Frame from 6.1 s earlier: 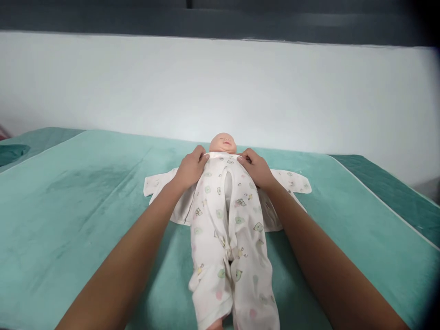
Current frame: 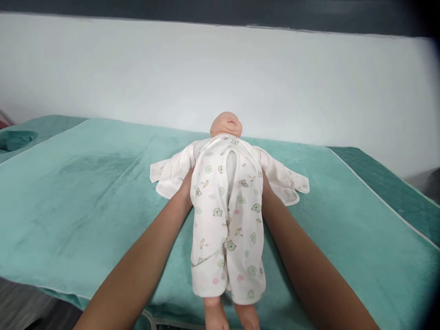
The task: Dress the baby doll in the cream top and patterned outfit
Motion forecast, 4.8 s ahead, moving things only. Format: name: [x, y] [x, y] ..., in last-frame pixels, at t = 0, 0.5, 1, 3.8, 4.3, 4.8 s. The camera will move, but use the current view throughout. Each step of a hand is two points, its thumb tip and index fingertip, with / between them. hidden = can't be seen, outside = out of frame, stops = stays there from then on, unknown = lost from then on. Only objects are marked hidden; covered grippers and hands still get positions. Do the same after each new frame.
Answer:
right hand: [250, 165]/[246, 167] [246, 164]/[248, 167] [245, 161]/[242, 164] [257, 206]/[258, 189] [229, 281]/[220, 280] outside

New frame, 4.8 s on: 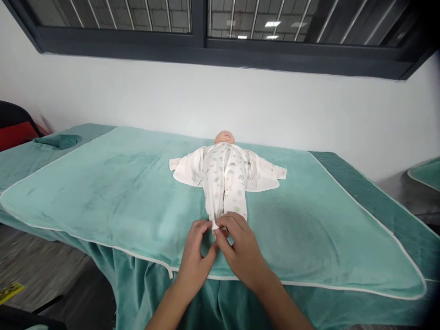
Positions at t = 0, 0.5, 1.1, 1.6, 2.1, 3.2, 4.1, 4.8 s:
patterned baby pants: [225, 183] [224, 188] [228, 185] [236, 187] [233, 192] [236, 174] [222, 189] [222, 189]
left hand: [215, 238]/[215, 226] [217, 238]/[212, 240] [232, 241]/[239, 225] [239, 236]/[245, 236] [237, 249]/[243, 249] [235, 148]/[230, 148] [202, 180]/[206, 176] [206, 188]/[211, 185]
right hand: [220, 229]/[216, 231] [230, 237]/[224, 238] [242, 230]/[239, 225] [252, 240]/[248, 240] [251, 251]/[248, 253] [242, 151]/[238, 149] [242, 182]/[238, 174] [242, 192]/[239, 190]

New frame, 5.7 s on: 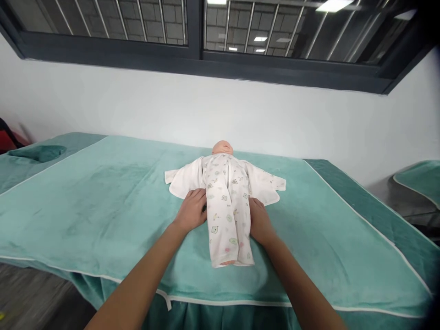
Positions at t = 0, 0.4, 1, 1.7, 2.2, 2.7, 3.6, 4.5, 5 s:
left hand: [209, 205]/[213, 200] [212, 204]/[214, 198] [207, 203]/[204, 209] [184, 193]/[188, 189] [183, 188]/[176, 183] [188, 185]/[180, 181] [218, 150]/[219, 153] [226, 151]/[225, 152] [222, 156]/[223, 153]

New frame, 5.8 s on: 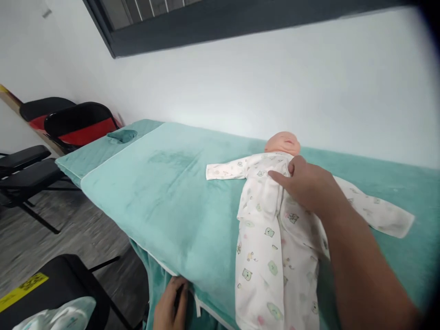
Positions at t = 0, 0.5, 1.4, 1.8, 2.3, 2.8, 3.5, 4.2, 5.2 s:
left hand: [186, 285]/[189, 282] [259, 182]/[268, 179] [295, 162]/[293, 165] [294, 161]/[290, 161] [299, 161]/[292, 164] [290, 168]/[291, 163] [296, 166]/[292, 167] [295, 180]/[289, 183] [300, 180]/[293, 182]
right hand: [274, 173]/[293, 179] [295, 168]/[300, 183] [302, 164]/[297, 163] [302, 164]/[296, 162] [298, 166]/[292, 162] [298, 170]/[296, 160] [295, 168]/[299, 166] [290, 188]/[302, 197] [301, 177]/[303, 184]

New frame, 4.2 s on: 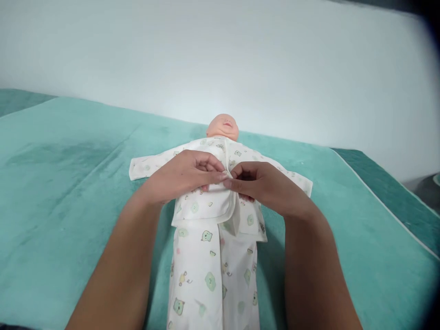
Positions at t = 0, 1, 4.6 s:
cream baby top: [220, 188] [219, 186] [228, 177]
right hand: [224, 185]/[238, 191] [234, 168]/[237, 176] unknown

